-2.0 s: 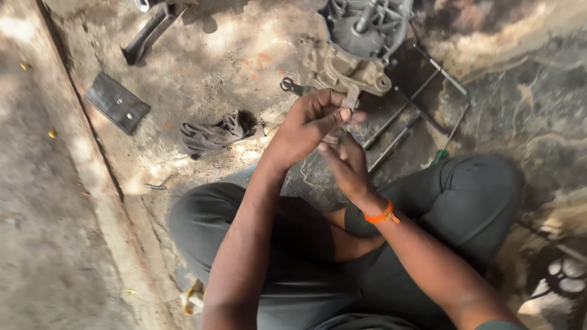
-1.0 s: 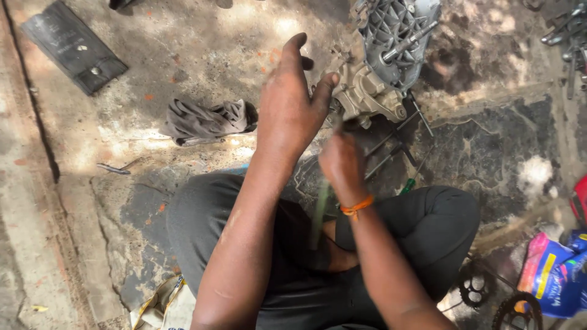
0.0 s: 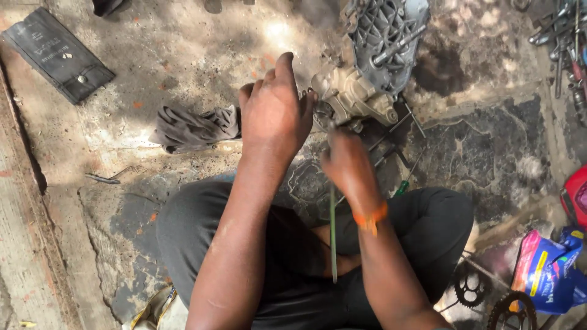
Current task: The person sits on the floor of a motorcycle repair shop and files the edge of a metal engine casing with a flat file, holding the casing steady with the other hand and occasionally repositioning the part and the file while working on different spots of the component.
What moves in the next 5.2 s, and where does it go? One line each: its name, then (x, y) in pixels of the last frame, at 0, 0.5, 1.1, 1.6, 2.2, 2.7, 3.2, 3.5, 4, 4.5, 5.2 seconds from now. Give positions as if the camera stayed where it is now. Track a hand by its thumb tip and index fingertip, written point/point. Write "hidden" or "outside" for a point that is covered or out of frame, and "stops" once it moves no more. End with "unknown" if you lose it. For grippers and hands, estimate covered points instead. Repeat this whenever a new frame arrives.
long flat green metal file blade: (332, 204) (326, 210) (335, 233) (335, 220) (353, 222) (362, 230) (384, 221) (372, 200) (339, 196) (359, 190) (365, 207)
left hand: (311, 97)/(281, 53) (312, 99)/(286, 60) (308, 102)/(281, 68) (307, 107)/(286, 85) (303, 113)/(283, 81) (294, 128)/(276, 102) (288, 142)/(269, 120) (288, 144)/(275, 118) (227, 116)/(223, 81) (279, 105)/(272, 87) (302, 110)/(300, 83)
right hand: (324, 151)/(331, 140) (322, 153)/(326, 148) (321, 170)/(327, 165) (319, 158)/(322, 151) (334, 173)/(333, 148) (346, 175)/(342, 162) (370, 171)/(372, 162) (368, 140)/(365, 145) (282, 125)/(284, 125) (350, 139)/(347, 137) (356, 149)/(355, 140)

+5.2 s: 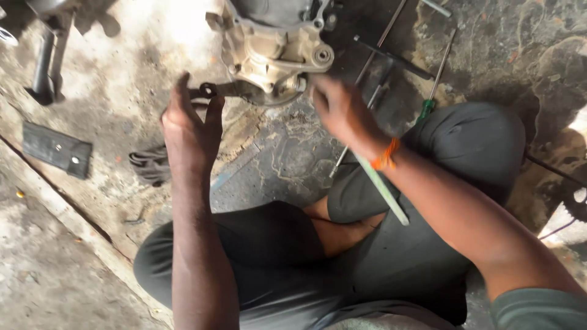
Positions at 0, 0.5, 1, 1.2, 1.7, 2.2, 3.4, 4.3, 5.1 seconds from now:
long flat green metal file blade: (358, 156) (358, 147) (358, 143) (358, 151) (358, 156) (355, 151) (368, 132) (359, 141) (356, 145)
left hand: (216, 97)/(191, 74) (214, 91)/(204, 85) (215, 103)/(204, 86) (215, 103)/(203, 86) (218, 110)/(199, 88) (223, 113)/(200, 87) (223, 109)/(200, 88) (223, 115)/(202, 90) (225, 115)/(199, 94)
right hand: (314, 91)/(309, 80) (314, 78)/(314, 77) (315, 76)/(315, 75) (311, 89)/(306, 77) (308, 97)/(302, 85) (309, 92)/(302, 78) (326, 65)/(323, 54) (312, 84)/(307, 73) (316, 81)/(315, 79)

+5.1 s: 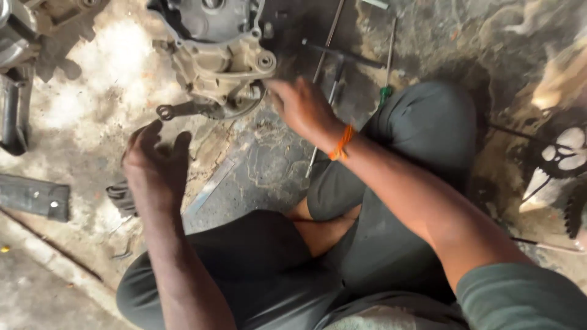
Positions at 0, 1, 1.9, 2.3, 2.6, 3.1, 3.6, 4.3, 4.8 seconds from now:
left hand: (186, 135)/(157, 119) (140, 167)/(111, 163) (163, 150)/(150, 167) (166, 155)/(151, 160) (167, 156)/(148, 162) (165, 150)/(159, 155) (162, 149)/(157, 165) (173, 154)/(165, 157) (164, 155)/(159, 171)
right hand: (275, 88)/(274, 86) (267, 96)/(277, 98) (265, 88)/(269, 84) (263, 97)/(260, 84) (265, 94)/(260, 80) (264, 89)/(261, 80) (262, 84)/(269, 84) (261, 95)/(255, 83) (263, 95)/(258, 82)

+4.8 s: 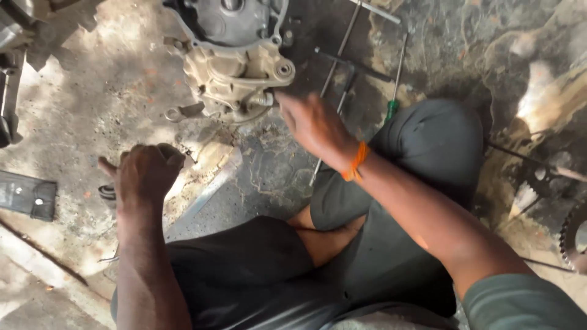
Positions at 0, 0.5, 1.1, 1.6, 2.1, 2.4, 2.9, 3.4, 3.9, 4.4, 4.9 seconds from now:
long flat green metal file blade: (335, 156) (330, 149) (329, 149) (324, 132) (328, 153) (331, 145) (331, 152) (328, 151) (331, 145) (329, 143) (332, 159)
left hand: (175, 157)/(170, 174) (167, 160)/(164, 180) (184, 155)/(177, 174) (182, 150)/(167, 149) (184, 152)/(173, 157) (184, 153)/(171, 166) (184, 150)/(171, 147) (186, 147)/(171, 143) (189, 148)/(173, 146) (186, 152)/(169, 135) (191, 154)/(164, 130)
right hand: (283, 100)/(278, 87) (279, 96)/(286, 99) (280, 96)/(293, 101) (278, 96)/(289, 102) (275, 106)/(270, 97) (279, 101)/(273, 86) (277, 99)/(271, 88) (278, 100)/(278, 90) (278, 93)/(285, 94) (278, 102)/(278, 98) (276, 107)/(268, 95)

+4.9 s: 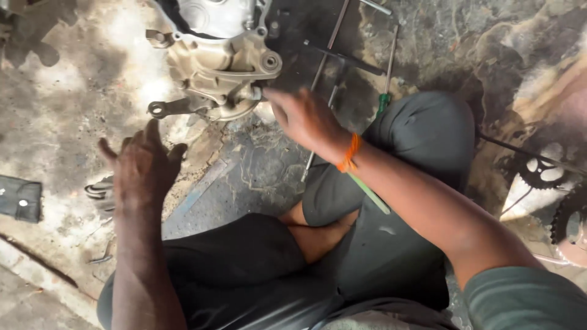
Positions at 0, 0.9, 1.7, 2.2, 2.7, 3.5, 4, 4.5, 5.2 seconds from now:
long flat green metal file blade: (329, 154) (330, 140) (331, 138) (315, 157) (319, 131) (306, 176) (305, 183) (307, 160) (368, 41)
left hand: (185, 148)/(157, 123) (181, 157)/(162, 152) (184, 159)/(163, 152) (187, 160)/(166, 145) (189, 157)/(172, 147) (187, 160)/(169, 157) (187, 158)/(170, 152) (190, 157)/(168, 142) (189, 158)/(169, 149)
right hand: (272, 101)/(265, 88) (274, 98)/(267, 84) (281, 81)/(280, 75) (273, 99)/(272, 86) (278, 83)/(278, 79) (269, 115)/(266, 101) (264, 128)/(259, 111) (281, 93)/(278, 80) outside

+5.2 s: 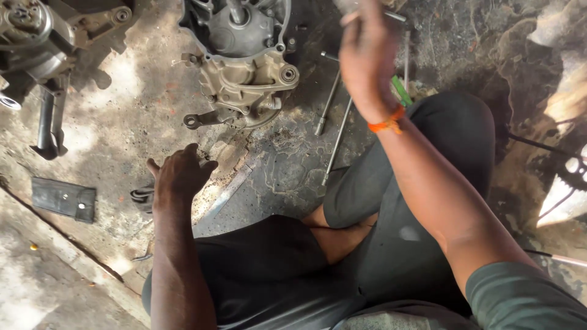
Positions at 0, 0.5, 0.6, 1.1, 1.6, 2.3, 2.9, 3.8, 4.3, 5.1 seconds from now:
long flat green metal file blade: (376, 50) (345, 117) (345, 115) (342, 126) (337, 133) (332, 116) (331, 130) (333, 133) (333, 121) (357, 76)
right hand: (363, 11)/(354, 13) (294, 81)/(285, 71) (293, 79)/(285, 70) (297, 87)/(295, 80) (292, 101)/(286, 96) (295, 94)/(291, 92) (294, 98)/(289, 93) (294, 99)/(291, 91) (299, 89)/(299, 85) (372, 12)/(362, 23)

